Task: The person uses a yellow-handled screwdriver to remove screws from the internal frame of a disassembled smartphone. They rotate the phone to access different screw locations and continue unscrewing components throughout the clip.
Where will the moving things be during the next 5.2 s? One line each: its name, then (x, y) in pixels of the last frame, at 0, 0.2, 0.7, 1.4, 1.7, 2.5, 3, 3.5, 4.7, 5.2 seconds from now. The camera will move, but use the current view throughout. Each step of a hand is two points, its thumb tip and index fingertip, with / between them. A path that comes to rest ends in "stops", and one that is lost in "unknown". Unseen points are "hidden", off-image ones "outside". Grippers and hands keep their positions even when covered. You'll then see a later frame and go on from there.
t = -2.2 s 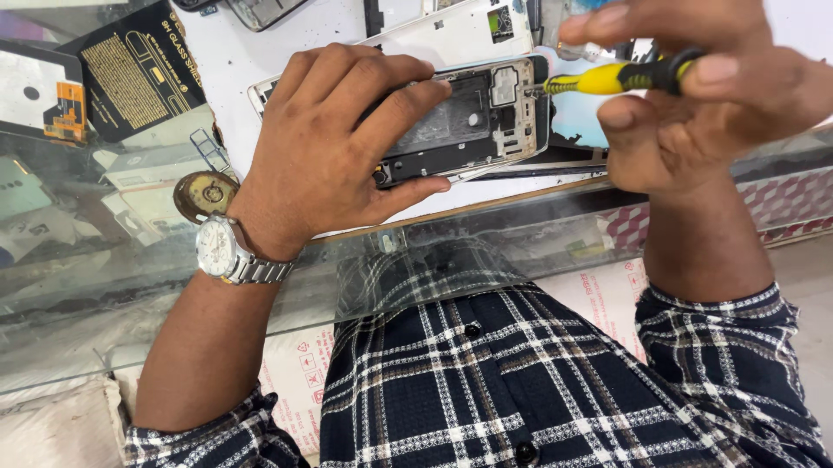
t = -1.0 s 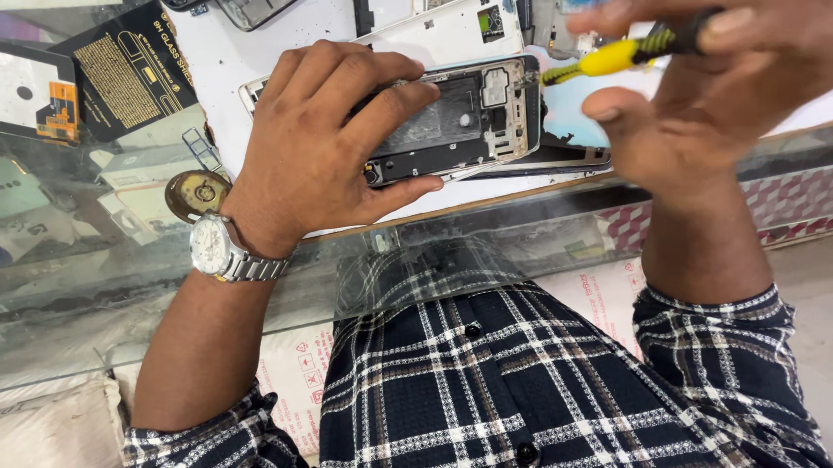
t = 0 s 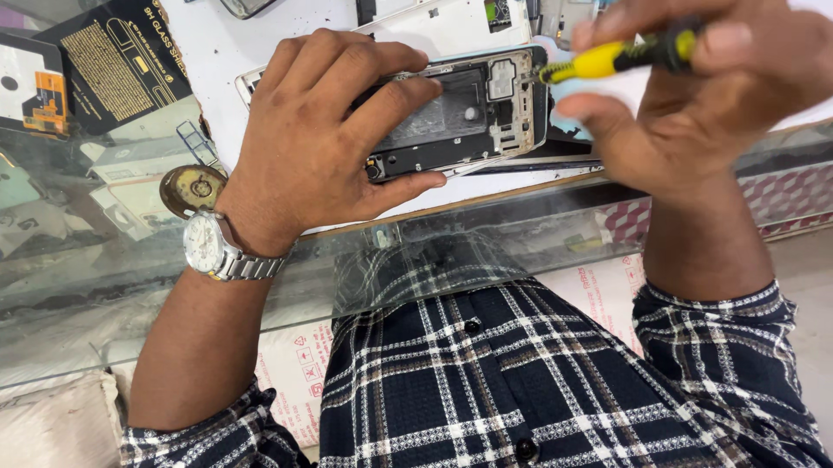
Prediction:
yellow and black screwdriver: (601, 61) (604, 71) (615, 70) (650, 38) (633, 41) (630, 56) (627, 95) (614, 122) (571, 145) (646, 116)
left hand: (450, 177)/(426, 87) (440, 176)/(420, 96) (441, 179)/(419, 98) (438, 176)/(419, 98) (436, 178)/(416, 101) (439, 176)/(416, 95) (439, 168)/(408, 98) (408, 129)/(410, 117) (401, 130)/(405, 120) (429, 187)/(411, 83)
right hand: (581, 91)/(691, 36) (592, 88)/(689, 36) (573, 69)/(687, 10) (624, 42)/outside (613, 50)/outside (589, 48)/(643, 3) (610, 105)/(752, 90) (598, 131)/(682, 89) (558, 153)/(572, 109) (617, 114)/(663, 85)

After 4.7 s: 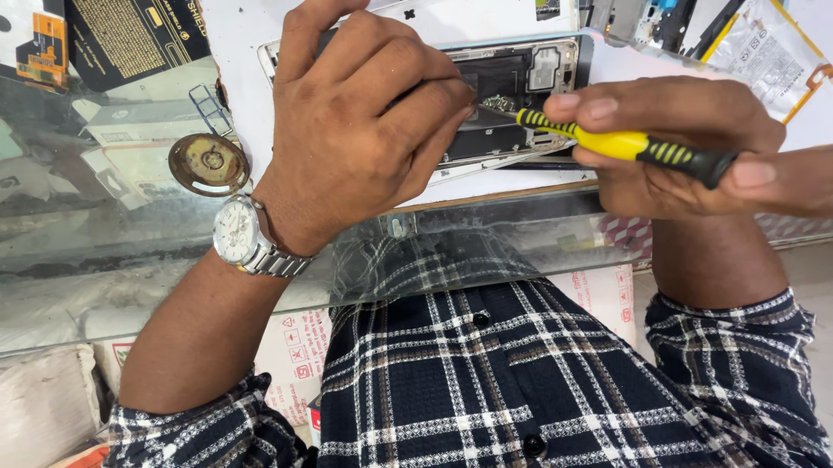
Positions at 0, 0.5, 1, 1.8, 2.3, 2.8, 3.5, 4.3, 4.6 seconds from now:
yellow and black screwdriver: (614, 143) (699, 118) (642, 137) (629, 146) (614, 168) (603, 170) (616, 191) (607, 179) (602, 189)
left hand: (442, 112)/(448, 102) (462, 175)/(461, 62) (459, 170)/(456, 61) (458, 167)/(456, 59) (449, 167)/(449, 60) (442, 164)/(444, 59) (441, 168)/(445, 61) (445, 167)/(447, 58) (439, 165)/(447, 58)
right hand: (597, 150)/(622, 105) (666, 114)/(724, 87) (599, 141)/(626, 101) (603, 160)/(701, 135) (596, 206)/(615, 144) (595, 235)/(623, 186) (616, 223)/(669, 216) (624, 235)/(622, 179) (600, 226)/(569, 155)

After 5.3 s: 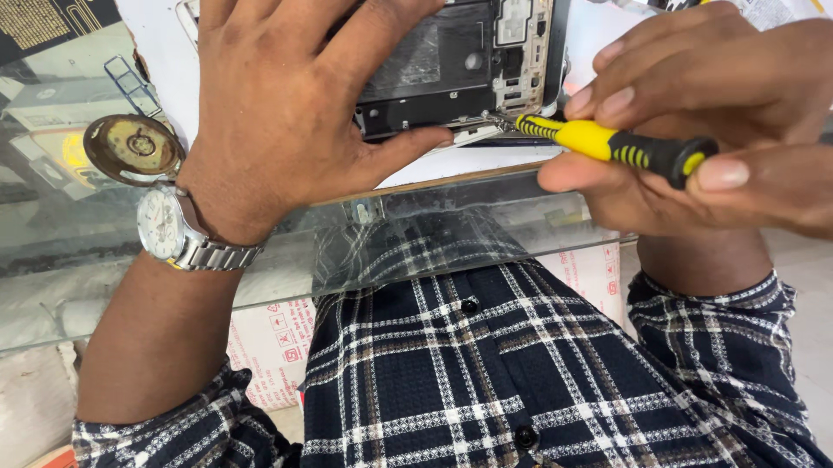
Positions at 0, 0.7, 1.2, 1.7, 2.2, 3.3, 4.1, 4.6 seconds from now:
yellow and black screwdriver: (588, 139) (577, 145) (606, 123) (580, 124) (635, 97) (619, 40) (650, 126) (632, 149)
disassembled smartphone frame: (406, 65) (405, 65) (406, 67) (405, 70) (398, 70) (410, 85) (408, 94) (407, 78)
left hand: (408, 142)/(417, 12) (408, 144)/(418, 14) (408, 147)/(408, 18) (416, 146)/(408, 25) (410, 144)/(405, 18) (418, 162)/(414, 21) (415, 160)/(401, 67) (391, 143)/(391, 119)
right hand: (576, 212)/(559, 132) (557, 176)/(654, 144) (599, 168)/(718, 132) (561, 145)/(698, 110) (588, 108)/(629, 69) (573, 47)/(614, 4) (605, 117)/(651, 80) (573, 149)/(594, 87)

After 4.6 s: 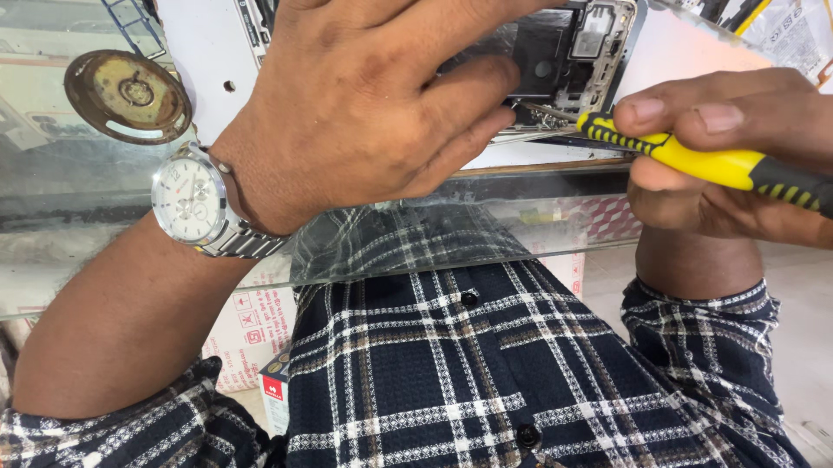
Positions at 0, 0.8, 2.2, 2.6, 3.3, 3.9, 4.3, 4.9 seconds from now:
yellow and black screwdriver: (708, 162) (698, 167) (704, 153) (692, 144) (693, 146) (700, 144) (697, 143) (683, 137)
disassembled smartphone frame: (484, 55) (482, 59) (490, 80) stops
left hand: (452, 124)/(457, 98) (447, 106)/(453, 105) (467, 162)/(501, 42) (476, 151)/(497, 48) (483, 147)/(490, 52) (484, 145)/(492, 53) (485, 146)/(490, 51) (477, 150)/(486, 52)
right hand: (632, 154)/(693, 94) (658, 197)/(642, 110) (630, 152)/(698, 91) (649, 180)/(667, 98) (668, 186)/(664, 103) (668, 178)/(689, 106) (631, 151)/(678, 74) (602, 164)/(668, 87)

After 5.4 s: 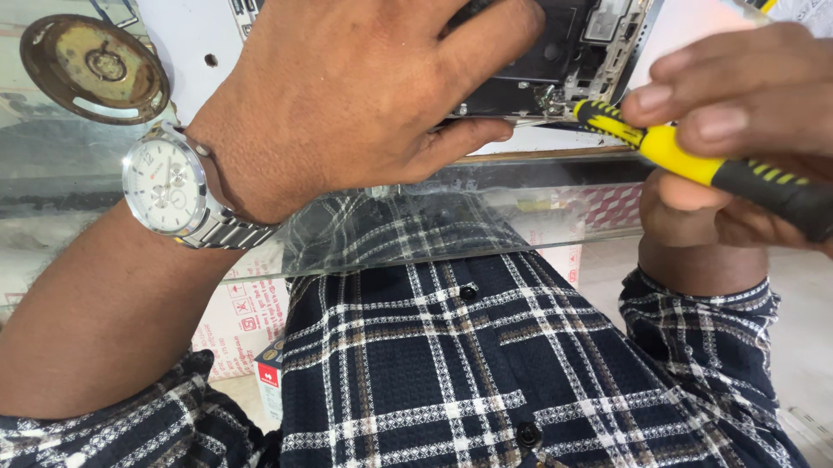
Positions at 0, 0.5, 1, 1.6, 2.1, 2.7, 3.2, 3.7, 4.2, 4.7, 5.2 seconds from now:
yellow and black screwdriver: (685, 156) (689, 142) (713, 129) (710, 113) (681, 133) (678, 131) (686, 124) (653, 173) (659, 166) (664, 136) (702, 101)
disassembled smartphone frame: (495, 65) (499, 62) (499, 59) (496, 60) (496, 49) (490, 50) (491, 49) (485, 49) stops
left hand: (476, 134)/(492, 30) (470, 137)/(490, 33) (468, 133)/(487, 38) (476, 131)/(490, 32) (484, 133)/(498, 65) (481, 130)/(483, 80) (476, 109)/(497, 76) (477, 84)/(497, 58) (462, 81)/(495, 54) (461, 92)/(487, 64) (464, 94)/(484, 72)
right hand: (636, 186)/(702, 109) (600, 205)/(660, 104) (639, 186)/(698, 103) (623, 164)/(691, 81) (636, 159)/(728, 95) (636, 167)/(706, 115) (629, 168)/(687, 128) (579, 160)/(614, 145) (592, 164)/(665, 126) (628, 143)/(688, 95) (672, 121)/(715, 60)

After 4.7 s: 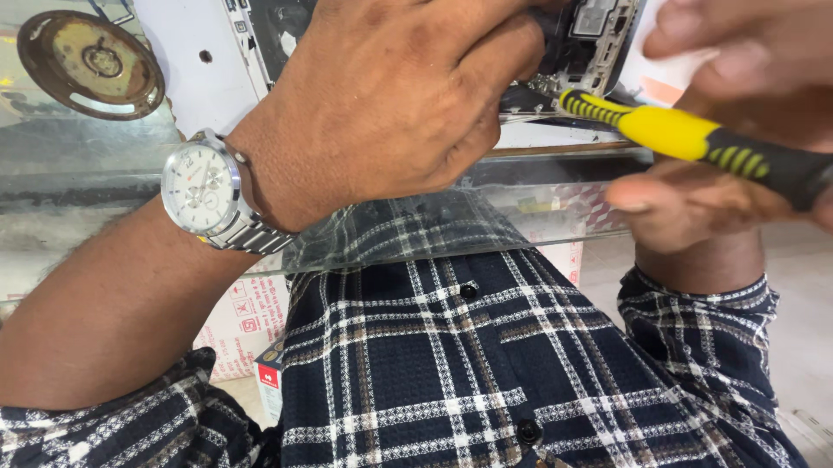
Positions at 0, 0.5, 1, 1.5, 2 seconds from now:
yellow and black screwdriver: (669, 133) (708, 97) (703, 106) (696, 132) (705, 119)
left hand: (466, 86)/(493, 58) (470, 88)/(490, 65) (477, 84)/(494, 61) (483, 91)/(495, 73) (468, 86)/(497, 74)
right hand: (633, 140)/(693, 91) (676, 117)/(721, 56) (659, 153)/(726, 72) (631, 193)/(721, 100) (700, 141)/(760, 82)

